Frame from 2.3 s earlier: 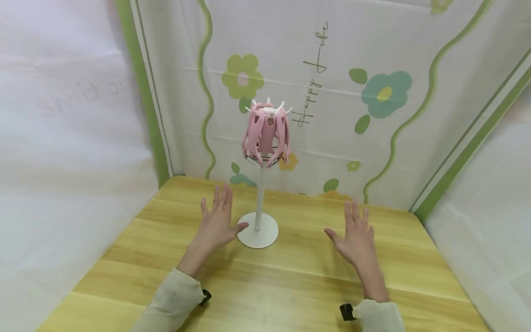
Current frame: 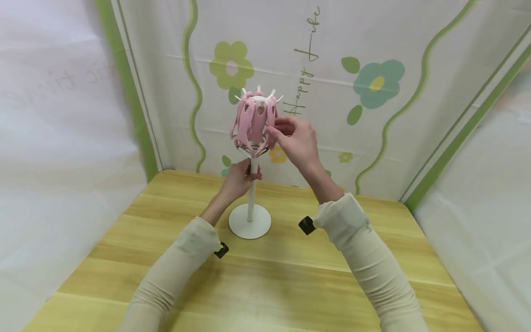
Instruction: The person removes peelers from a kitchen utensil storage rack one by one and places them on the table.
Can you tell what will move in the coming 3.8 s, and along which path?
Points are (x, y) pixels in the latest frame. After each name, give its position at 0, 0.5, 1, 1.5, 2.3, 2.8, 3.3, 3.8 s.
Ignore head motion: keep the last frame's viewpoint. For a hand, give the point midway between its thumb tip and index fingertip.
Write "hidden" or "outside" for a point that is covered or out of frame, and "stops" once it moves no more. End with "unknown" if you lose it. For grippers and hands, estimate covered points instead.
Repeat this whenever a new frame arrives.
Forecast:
pink peeler: (271, 125) (275, 121) (281, 120) (291, 139) (287, 181) (280, 202) (276, 216) (273, 229)
right hand: (270, 124) (273, 119) (278, 119) (289, 135) (286, 176) (281, 198) (277, 214) (275, 227)

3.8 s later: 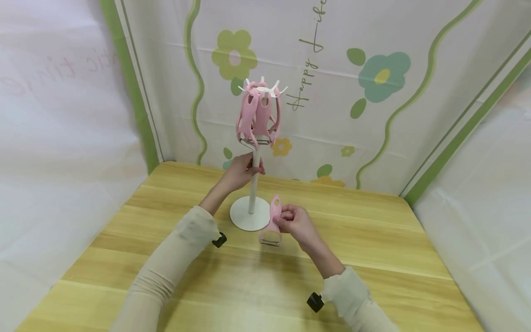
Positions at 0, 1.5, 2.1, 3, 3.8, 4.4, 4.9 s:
pink peeler: (274, 221) (267, 245) stops
right hand: (276, 219) (269, 241) (269, 240) (275, 235) (280, 222) (277, 168) (270, 116)

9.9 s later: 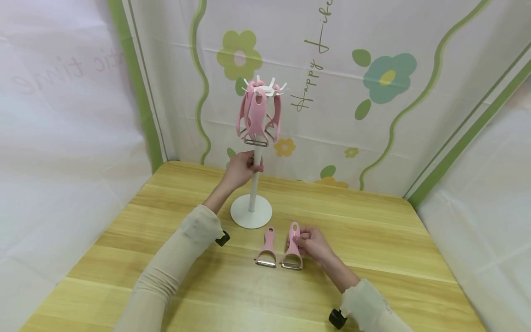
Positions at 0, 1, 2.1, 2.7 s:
right hand: (295, 239) (294, 241) (300, 211) (283, 163)

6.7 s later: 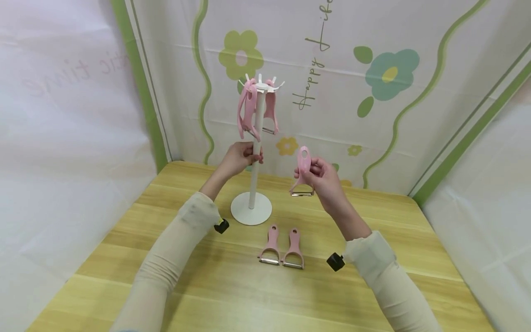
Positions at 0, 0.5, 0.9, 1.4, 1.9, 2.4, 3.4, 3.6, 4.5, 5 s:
pink peeler: (303, 172) (309, 187) (311, 198) (314, 212) (315, 227) (318, 240) (317, 249) stops
right hand: (300, 168) (307, 183) (309, 194) (314, 208) (317, 222) (320, 234) (320, 245) (320, 245) (320, 244) (323, 241)

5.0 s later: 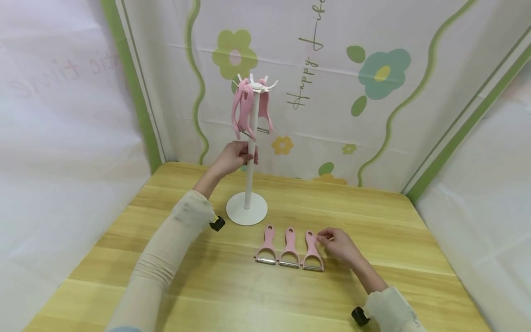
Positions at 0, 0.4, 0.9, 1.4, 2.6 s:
right hand: (319, 239) (320, 235) (316, 223) (297, 192) (260, 105)

